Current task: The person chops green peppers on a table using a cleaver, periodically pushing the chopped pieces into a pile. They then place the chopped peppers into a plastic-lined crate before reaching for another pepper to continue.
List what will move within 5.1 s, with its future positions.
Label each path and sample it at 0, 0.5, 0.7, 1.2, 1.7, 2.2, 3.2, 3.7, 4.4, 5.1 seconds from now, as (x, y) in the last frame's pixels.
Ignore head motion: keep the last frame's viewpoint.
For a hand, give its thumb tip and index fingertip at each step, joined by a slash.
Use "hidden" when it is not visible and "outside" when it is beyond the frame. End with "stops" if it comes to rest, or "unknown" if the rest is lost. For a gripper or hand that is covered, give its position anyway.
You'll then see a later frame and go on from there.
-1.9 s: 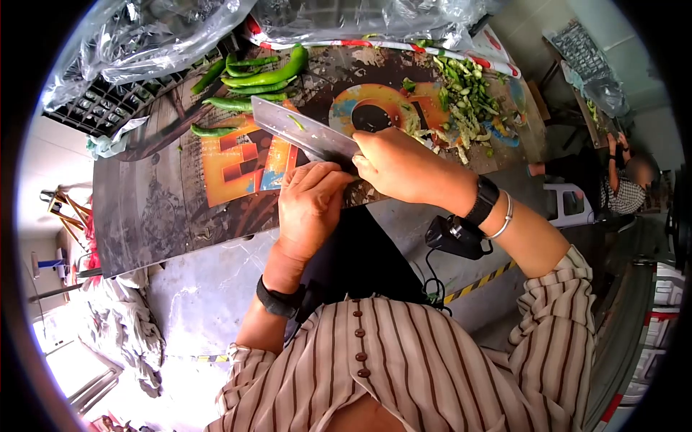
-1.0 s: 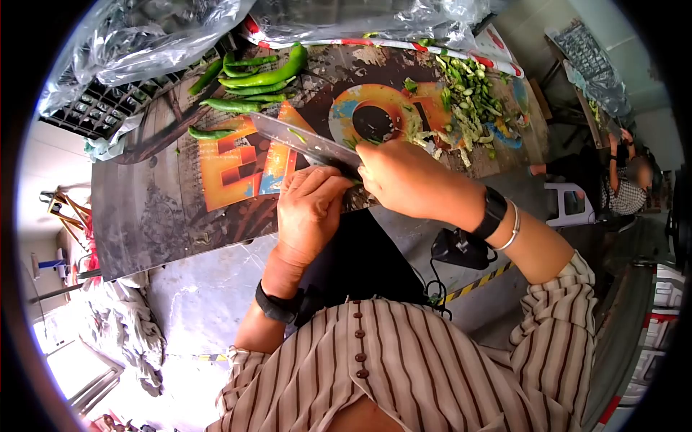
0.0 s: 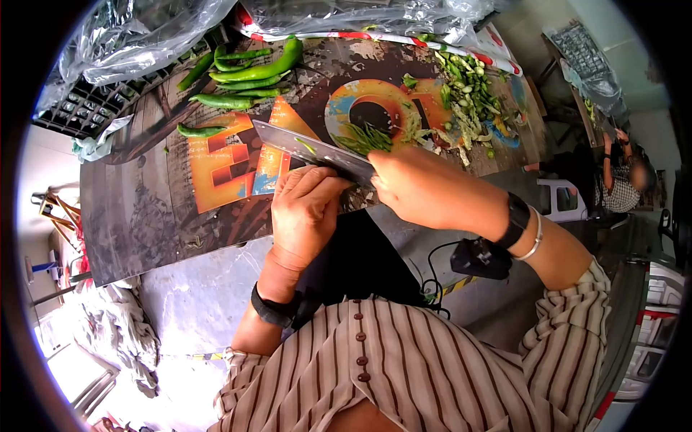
steel cleaver with red handle: (316, 151) (304, 147) (312, 142) (318, 146) (322, 154) (322, 160) (342, 141) (329, 169) (288, 151) (321, 160)
left hand: (335, 187)/(344, 180) (328, 189)/(334, 179) (328, 189)/(334, 179) (331, 189)/(335, 179) (330, 187)/(333, 181) (329, 188)/(334, 180) (326, 188)/(331, 183) (325, 190)/(330, 184) (318, 189)/(321, 181) (333, 187)/(338, 178)
right hand: (376, 180)/(387, 175) (360, 175)/(372, 169) (363, 169)/(374, 163) (370, 176)/(379, 169) (388, 189)/(393, 181) (393, 191)/(397, 184) (401, 180)/(407, 174) (396, 202)/(403, 194) (345, 179)/(356, 171) (393, 190)/(396, 183)

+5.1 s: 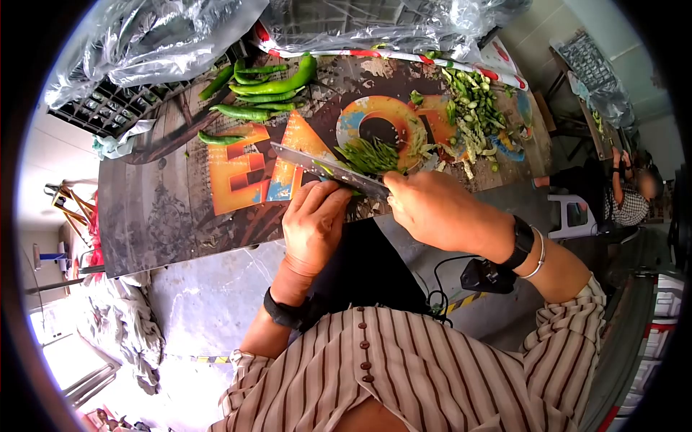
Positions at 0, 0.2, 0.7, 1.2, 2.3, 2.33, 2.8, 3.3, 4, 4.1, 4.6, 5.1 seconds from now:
steel cleaver with red handle: (331, 171) (330, 175) (303, 162) (330, 171) (322, 177) (323, 177) (292, 165) (319, 178) (303, 177) (289, 172) (321, 173) (302, 177)
left hand: (342, 197)/(346, 188) (342, 198)/(348, 187) (339, 197)/(348, 187) (339, 197)/(344, 192) (335, 200)/(338, 194) (334, 200)/(337, 194) (335, 202)/(340, 195) (329, 203)/(335, 195) (328, 203)/(333, 198) stops
right hand: (396, 199)/(400, 193) (399, 196)/(402, 193) (363, 187)/(370, 183) (395, 201)/(401, 194) (386, 202)/(395, 196) (388, 202)/(396, 197) (348, 190)/(360, 184) (383, 202)/(392, 196) (361, 201)/(366, 196) (349, 197)/(352, 190) (372, 197)/(383, 192) (357, 200)/(364, 195)

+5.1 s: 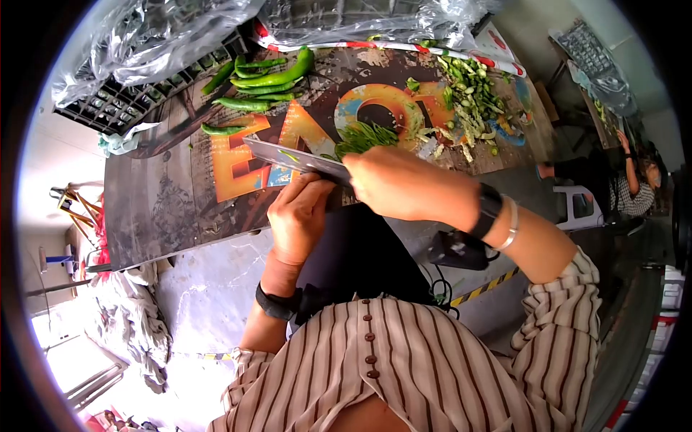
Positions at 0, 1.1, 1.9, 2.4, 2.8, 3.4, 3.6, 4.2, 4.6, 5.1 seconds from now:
steel cleaver with red handle: (301, 160) (300, 158) (443, 156) (442, 168) (427, 158) (433, 148) (449, 143) (447, 151) (416, 164) (405, 156)
bunch of green pepper strips: (365, 138) (365, 138) (364, 147) (366, 145) (366, 144) (367, 144) (366, 144) (367, 145) (369, 143) (376, 114)
left hand: (324, 185)/(328, 181) (323, 184)/(326, 180) (332, 182)/(313, 139) (345, 172)/(332, 126) (354, 172)/(343, 117) (354, 174)/(341, 120) (354, 175)/(342, 120) (356, 175)/(339, 121) (359, 170)/(349, 116) (369, 137)/(354, 87)
right hand: (355, 181)/(362, 177) (351, 176)/(363, 170) (453, 186)/(457, 194) (456, 197)/(459, 203) (442, 189)/(447, 193) (452, 180)/(455, 186) (467, 168)/(472, 175) (463, 182)/(468, 188) (431, 194)/(438, 200) (423, 178)/(424, 180)

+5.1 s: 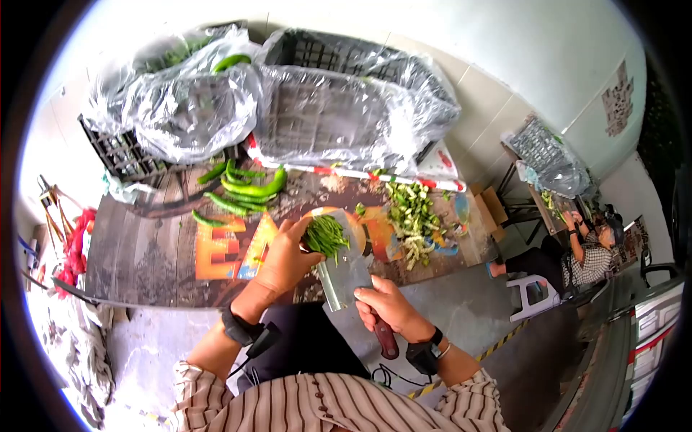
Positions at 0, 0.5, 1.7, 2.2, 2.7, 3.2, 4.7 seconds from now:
steel cleaver with red handle: (344, 268) (436, 145) (373, 238) (375, 239) (357, 237) (333, 244) (388, 218)
bunch of green pepper strips: (325, 234) (377, 58) hidden hidden hidden hidden hidden
slender green pepper: (226, 204) hidden (229, 206) (247, 213) (308, 267) (304, 269) (307, 263)
left hand: (319, 251)/(312, 211) (310, 128)/(297, 90) (231, 212)/(239, 200) (259, 221)/(264, 209) (319, 274)/(325, 261) (319, 273)/(322, 265) (322, 277)/(329, 270)
right hand: (356, 286)/(358, 287) (437, 168)/(435, 168) (376, 265)/(377, 268) (377, 265)/(375, 266) (369, 274)/(374, 278) (354, 279)/(363, 275) (396, 255)/(402, 259)

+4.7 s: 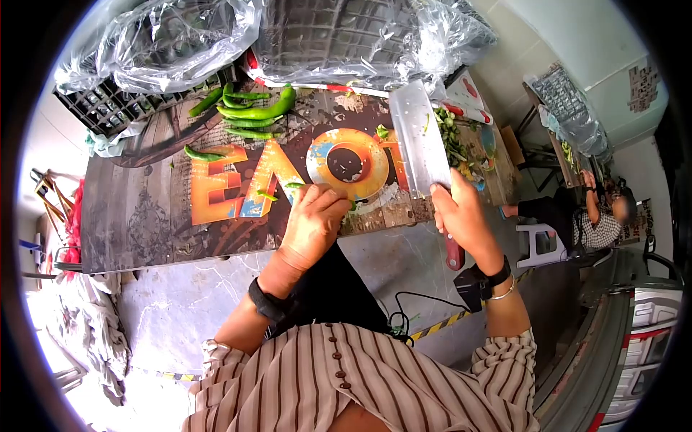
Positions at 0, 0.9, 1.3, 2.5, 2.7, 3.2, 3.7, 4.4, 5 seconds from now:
steel cleaver with red handle: (419, 143) (339, 168) (339, 168) (315, 158) (313, 155) (299, 143) (280, 130) (366, 149) (389, 171)
slender green pepper: (321, 194) (322, 186) (321, 185) (317, 184) (317, 184) (316, 182) (314, 183) (337, 192) (334, 200)
left hand: (340, 210)/(348, 203) (336, 207)/(341, 200) (335, 209)/(341, 202) (335, 209)/(340, 203) (332, 210)/(338, 204) (333, 209)/(338, 201) (334, 210)/(341, 203) (320, 177)/(327, 168) (324, 211)/(321, 202)
right hand: (428, 187)/(433, 192) (377, 211)/(382, 206) (373, 212)/(376, 204) (353, 204)/(361, 197) (351, 200)/(358, 194) (332, 178)/(342, 175) (312, 159)/(320, 153) (383, 193)/(390, 198) (391, 217)/(393, 221)

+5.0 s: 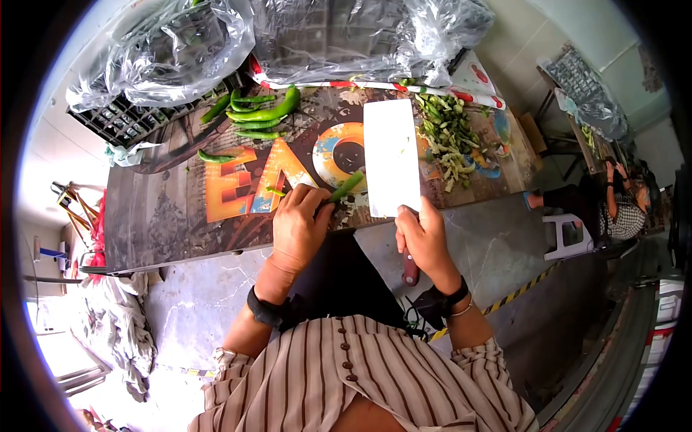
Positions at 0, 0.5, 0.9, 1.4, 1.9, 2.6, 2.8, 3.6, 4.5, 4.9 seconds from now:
steel cleaver with red handle: (393, 161) (366, 138) (361, 138) (370, 142) (342, 145) (350, 131) (334, 138) (336, 129) (332, 128) (324, 131)
slender green pepper: (339, 192) (332, 189) (334, 189) (334, 183) (323, 201) (328, 194) (324, 199) (327, 192) (326, 192) (322, 197)
left hand: (329, 204)/(326, 195) (323, 194)/(321, 186) (323, 195)/(324, 190) (327, 202)/(324, 190) (331, 205)/(323, 190) (333, 206)/(324, 191) (333, 207)/(323, 191) (332, 205)/(324, 191) (316, 195)/(316, 186) (312, 193)/(307, 184)
right hand: (398, 207)/(400, 211) (364, 181)/(368, 183) (359, 186)/(366, 188) (365, 188)/(370, 192) (354, 196)/(363, 195) (364, 181)/(369, 179) (353, 186)/(361, 182) (360, 168)/(369, 168) (350, 171)/(353, 171) (345, 178)/(352, 179)

